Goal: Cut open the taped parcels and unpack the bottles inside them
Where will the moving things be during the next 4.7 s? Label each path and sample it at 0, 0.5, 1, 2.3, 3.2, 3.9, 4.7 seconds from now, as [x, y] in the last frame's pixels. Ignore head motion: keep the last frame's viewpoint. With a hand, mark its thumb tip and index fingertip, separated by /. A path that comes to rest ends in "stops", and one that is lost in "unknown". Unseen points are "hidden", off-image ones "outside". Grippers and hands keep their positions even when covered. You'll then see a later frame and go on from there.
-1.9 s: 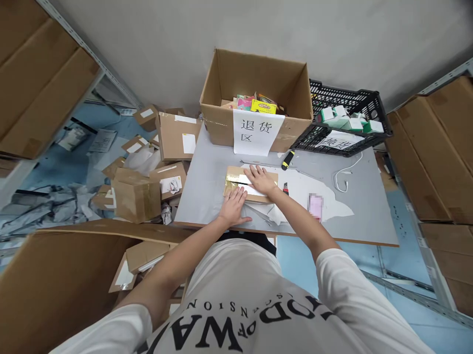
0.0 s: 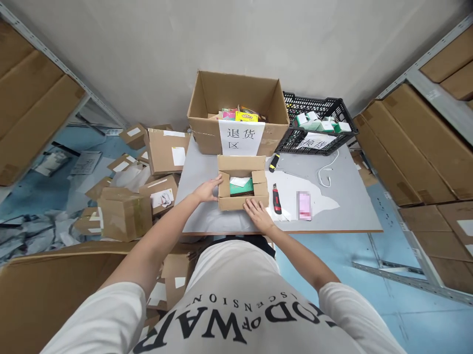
green and white product box: [241, 186] [241, 186] [241, 186] [241, 186] [234, 186] [230, 182] [232, 181]
left hand: [218, 200]/[223, 180] [240, 194]/[240, 193] [250, 192]/[242, 177] [232, 205]/[220, 177] stops
right hand: [253, 215]/[243, 206] [248, 188]/[246, 189] [253, 194]/[255, 182] [275, 187]/[268, 177] [254, 190]/[247, 181] [237, 187]/[237, 178] [238, 187]/[236, 178]

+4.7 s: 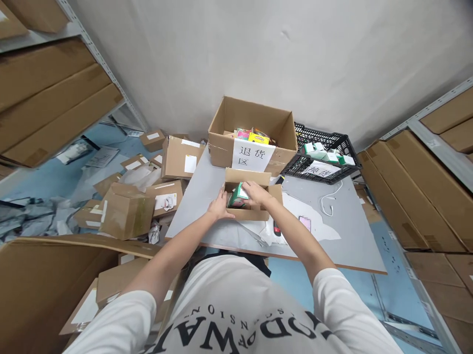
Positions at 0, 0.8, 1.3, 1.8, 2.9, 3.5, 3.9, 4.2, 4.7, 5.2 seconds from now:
small brown cardboard parcel: [246, 197] [227, 182] stops
green and white product box: [239, 195] [275, 192] [257, 215] [259, 215] [262, 218] stops
left hand: [234, 218]/[226, 192] [216, 201]/[207, 177] [216, 203]/[210, 181] [258, 220]/[259, 204] [260, 210]/[262, 208] [263, 209]/[260, 209] [263, 219]/[263, 210] [262, 228]/[263, 209] [262, 228]/[261, 206] [263, 229]/[262, 204]
right hand: [243, 201]/[242, 192] [283, 200]/[287, 190] [260, 221]/[260, 212] [258, 227]/[260, 212] [268, 204]/[268, 204] [269, 212]/[267, 211] [266, 212]/[268, 213] [269, 214]/[268, 211] [274, 216]/[269, 212] [264, 223]/[261, 208]

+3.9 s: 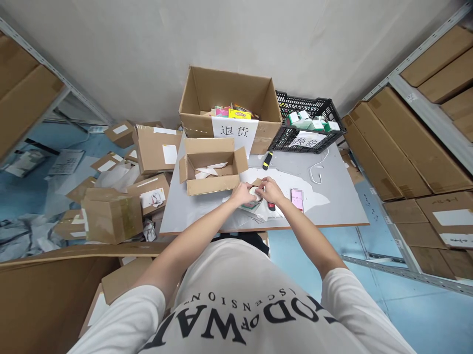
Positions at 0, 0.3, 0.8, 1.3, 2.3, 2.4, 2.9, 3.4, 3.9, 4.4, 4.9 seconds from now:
cream insulated bottle: hidden [254, 193] [254, 193] [257, 193] [261, 191] [262, 190] [264, 182] [279, 174] [258, 182] [249, 190] [251, 190]
left hand: [255, 198]/[253, 189] [255, 206]/[254, 187] [255, 206]/[251, 185] [256, 207]/[252, 184] [263, 203]/[257, 177] [263, 205]/[256, 176] [260, 202]/[251, 176] [259, 215]/[247, 185] [250, 180]/[252, 165] [244, 188]/[247, 176] [240, 190]/[241, 176]
right hand: [257, 190]/[259, 191] [260, 192]/[259, 189] [265, 193]/[260, 189] [256, 202]/[252, 187] [266, 200]/[258, 184] [267, 200]/[258, 183] [275, 189]/[265, 171] [304, 180]/[303, 168] [270, 202]/[258, 195] [268, 203]/[266, 189] [246, 204]/[258, 183]

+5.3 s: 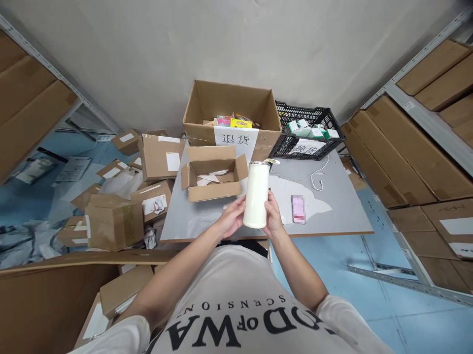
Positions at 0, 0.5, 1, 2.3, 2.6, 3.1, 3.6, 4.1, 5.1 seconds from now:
cream insulated bottle: [256, 196] [263, 193] [270, 188] [267, 195] [271, 187] [280, 183] [270, 192] [275, 192] [263, 196]
left hand: [246, 204]/[252, 196] [263, 211]/[263, 200] [273, 211]/[259, 196] [260, 224]/[256, 207] [255, 218]/[252, 203] [255, 206]/[259, 203] [253, 208]/[254, 199] stops
right hand: [265, 202]/[263, 193] [275, 195]/[265, 187] [275, 179]/[278, 156] [279, 172]/[275, 163] [286, 168]/[286, 158] [297, 177]/[305, 168] [286, 190]/[294, 183] [282, 196]/[290, 184] [262, 205]/[258, 191]

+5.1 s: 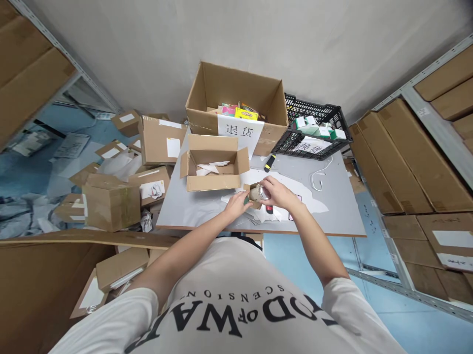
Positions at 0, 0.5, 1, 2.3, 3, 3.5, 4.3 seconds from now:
green and white product box: [253, 196] [251, 198] [252, 196] [254, 195] [252, 195] [253, 193] [317, 95]
cream insulated bottle: [262, 193] [253, 195] hidden hidden hidden hidden hidden
left hand: [252, 203]/[251, 192] [251, 205]/[251, 193] [251, 202]/[250, 192] [252, 197]/[252, 187] [238, 200]/[240, 194] [217, 188]/[220, 181] [217, 188]/[221, 180]
right hand: [260, 201]/[258, 187] [253, 206]/[251, 191] [251, 201]/[248, 188] [257, 194]/[255, 182] [253, 203]/[252, 192] [254, 200]/[254, 191] [331, 88]/[342, 89]

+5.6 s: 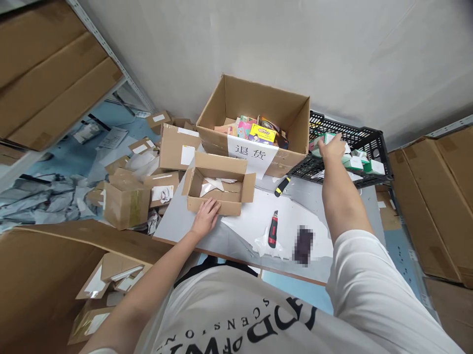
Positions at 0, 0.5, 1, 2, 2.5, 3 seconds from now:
small brown cardboard parcel: [218, 185] [218, 186] [218, 186] [125, 187] [123, 193] [97, 204]
left hand: [216, 215]/[222, 205] [217, 215]/[221, 204] [191, 205]/[187, 196] [118, 209]/[109, 200] [117, 212]/[108, 202] [11, 324]/[13, 319]
right hand: [321, 141]/[335, 138] [306, 161]/[322, 152] [239, 213]/[238, 200] unknown

